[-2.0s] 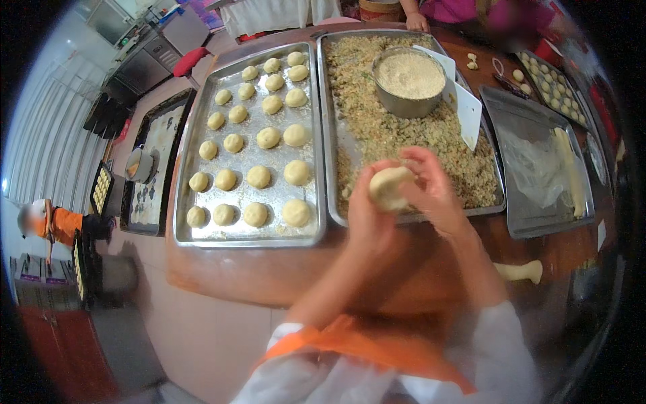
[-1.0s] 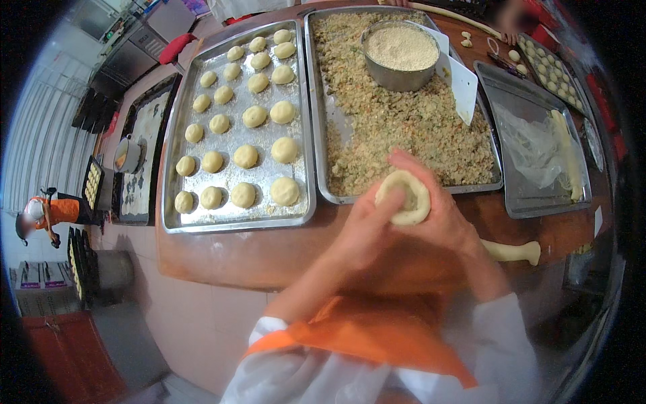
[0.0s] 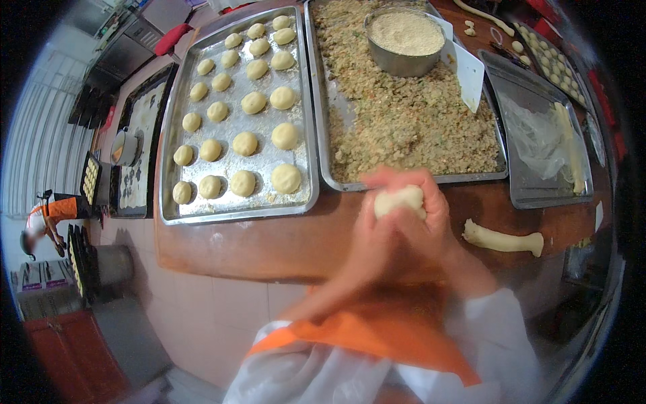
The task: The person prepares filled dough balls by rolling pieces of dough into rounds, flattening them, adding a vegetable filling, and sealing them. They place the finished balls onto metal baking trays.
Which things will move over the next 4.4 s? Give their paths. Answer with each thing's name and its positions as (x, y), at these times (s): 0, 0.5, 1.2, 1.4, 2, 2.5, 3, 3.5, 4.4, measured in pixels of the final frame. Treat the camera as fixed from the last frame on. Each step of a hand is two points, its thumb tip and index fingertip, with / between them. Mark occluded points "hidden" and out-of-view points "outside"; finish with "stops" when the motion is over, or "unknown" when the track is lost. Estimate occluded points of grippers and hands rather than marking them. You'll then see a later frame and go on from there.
filled dough ball: (399, 202) (393, 212) (407, 215) (391, 218) (391, 218) (390, 225) (385, 228) stops
left hand: (384, 204)/(401, 188) (388, 215)/(390, 196) (398, 223)/(396, 202) (377, 224)/(388, 204) (373, 222)/(381, 200) (373, 230)/(381, 207) (367, 235)/(364, 210) (381, 241)/(374, 216) (381, 240)/(369, 215)
right hand: (386, 210)/(390, 181) (381, 213)/(389, 193) (382, 229)/(393, 184) (373, 238)/(376, 163) (380, 220)/(363, 198) (379, 219)/(358, 213) (378, 216)/(360, 219) (390, 205)/(358, 205) (387, 200)/(364, 214)

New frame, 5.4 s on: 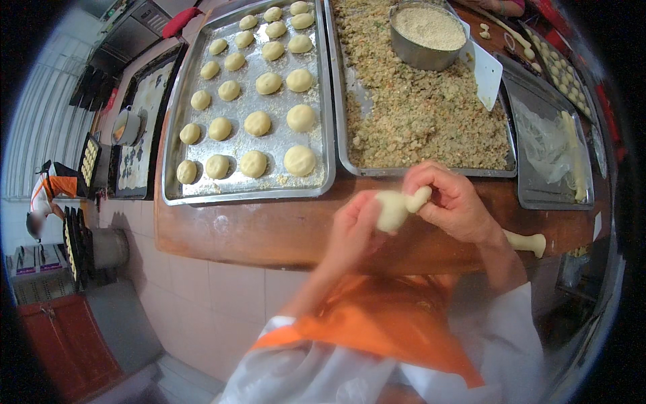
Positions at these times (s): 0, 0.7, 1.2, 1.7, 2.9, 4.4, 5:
filled dough ball: (390, 211) (385, 202) (378, 199) (372, 202) (265, 230) (217, 50) (211, 49)
small dough scrap: (418, 199) (419, 199) hidden hidden (399, 208) hidden hidden
left hand: (378, 202)/(379, 184) (364, 190)/(370, 176) (383, 204)/(379, 181) (392, 209)/(376, 179) (265, 237)/(248, 216) (225, 45)/(215, 46) (241, 41)/(232, 31)
right hand: (416, 205)/(410, 194) (414, 211)/(411, 194) (415, 218)/(408, 208) (412, 244)/(421, 214) (386, 212)/(386, 203) (385, 229)/(385, 229) (388, 244)/(390, 243)

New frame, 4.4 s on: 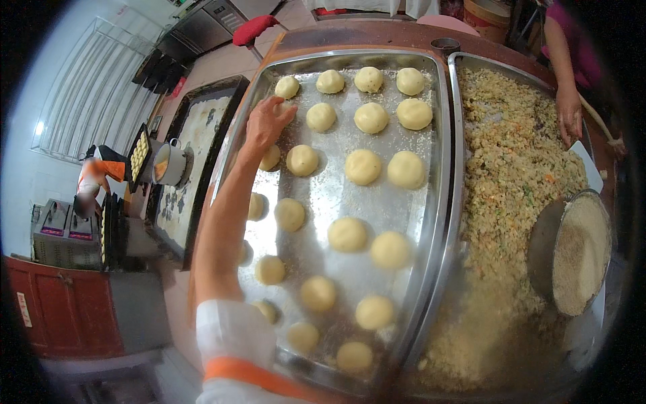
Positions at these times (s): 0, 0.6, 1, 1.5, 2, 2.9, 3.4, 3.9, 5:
filled dough ball: (282, 113) (268, 130) (268, 130) (268, 130) (268, 130) (268, 130) hidden hidden hidden
empty metal baking tray: hidden hidden hidden hidden hidden hidden (286, 402) (265, 290) (312, 254)
left hand: (293, 108)/(281, 101) (316, 121)/(305, 96) (325, 288)/(329, 237) outside outside outside (232, 400)/(191, 357) (220, 330)/(190, 311) outside
right hand: (412, 398)/(413, 394) outside outside outside unknown

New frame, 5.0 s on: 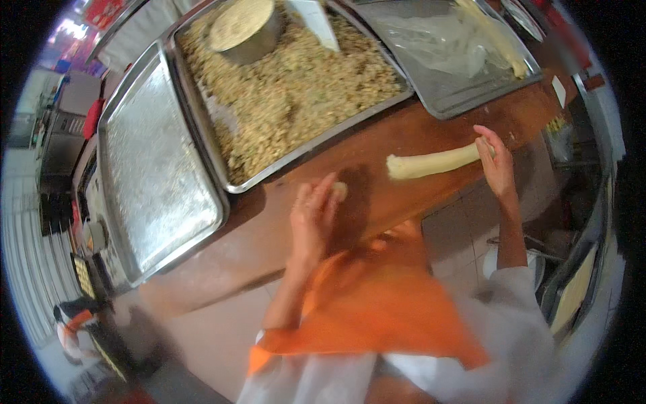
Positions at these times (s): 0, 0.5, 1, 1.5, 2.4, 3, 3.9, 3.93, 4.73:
long dough log: (439, 162) (455, 160) (361, 194) (315, 216) (303, 219) (323, 208) (343, 192) (341, 190) (336, 205)
small dough scrap: (339, 191) (407, 170) (262, 235) (253, 250) hidden hidden hidden hidden hidden
left hand: (337, 195)/(336, 176) (403, 177)/(399, 157) (260, 236)/(253, 222) (382, 196)/(375, 169) (272, 241)/(260, 221) (273, 235)/(265, 224) (274, 221)/(269, 202) (276, 223)/(268, 203) (299, 223)/(277, 196)
right hand: (479, 143)/(476, 129) (493, 160)/(491, 138) (446, 172)/(435, 148) (395, 191)/(383, 167) (370, 186)/(353, 170) (288, 232)/(268, 218) (315, 222)/(306, 201) (319, 215)/(307, 192) (265, 133)/(252, 125)

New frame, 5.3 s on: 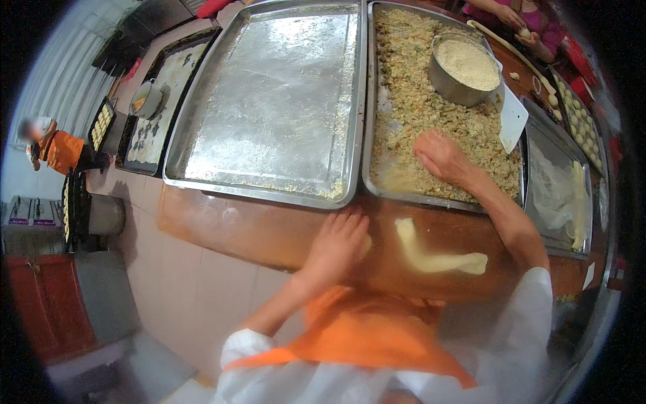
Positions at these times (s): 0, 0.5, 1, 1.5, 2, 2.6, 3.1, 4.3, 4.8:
dough piece for wrapping filling: (363, 245) (359, 255) (390, 244) (392, 246) (395, 216) (425, 151) (433, 150) (441, 163) (440, 176)
left hand: (359, 246)/(366, 218) (360, 265)/(366, 242) (387, 240)/(409, 240) (393, 231)/(412, 229) (379, 192)/(407, 180) (418, 134)/(424, 122) (421, 121)/(426, 115) (424, 139)/(437, 140) (423, 150)/(439, 156)
right hand: (420, 154)/(416, 145) (423, 122)/(417, 131) (434, 160)/(433, 144) (440, 122)/(443, 126) (461, 119)/(450, 118) (440, 162)/(438, 137) (438, 168)/(444, 143) (438, 164)/(441, 136) (432, 199)/(438, 149)

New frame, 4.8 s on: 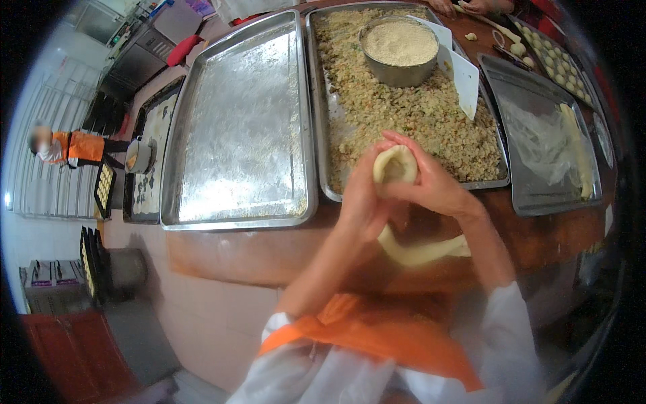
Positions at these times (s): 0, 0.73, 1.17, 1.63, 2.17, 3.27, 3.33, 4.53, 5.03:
dough piece for wrapping filling: (395, 168) (414, 230) (391, 227) (392, 229) (390, 230) (387, 241) (389, 240) (386, 242) (383, 238)
left hand: (370, 147)/(392, 147) (398, 223)/(413, 206) (378, 222)/(388, 209) (375, 236)/(382, 216) (371, 236)/(384, 215) (366, 240)/(384, 228) (366, 240)/(384, 230) (378, 257)/(369, 232) (381, 259)/(369, 231)
right hand: (390, 193)/(386, 141) (391, 225)/(380, 202) (370, 248)/(373, 211) (369, 236)/(375, 214) (374, 236)/(384, 212) (373, 244)/(350, 214) (371, 245)/(349, 222) (379, 224)/(356, 241) (377, 222)/(358, 238)

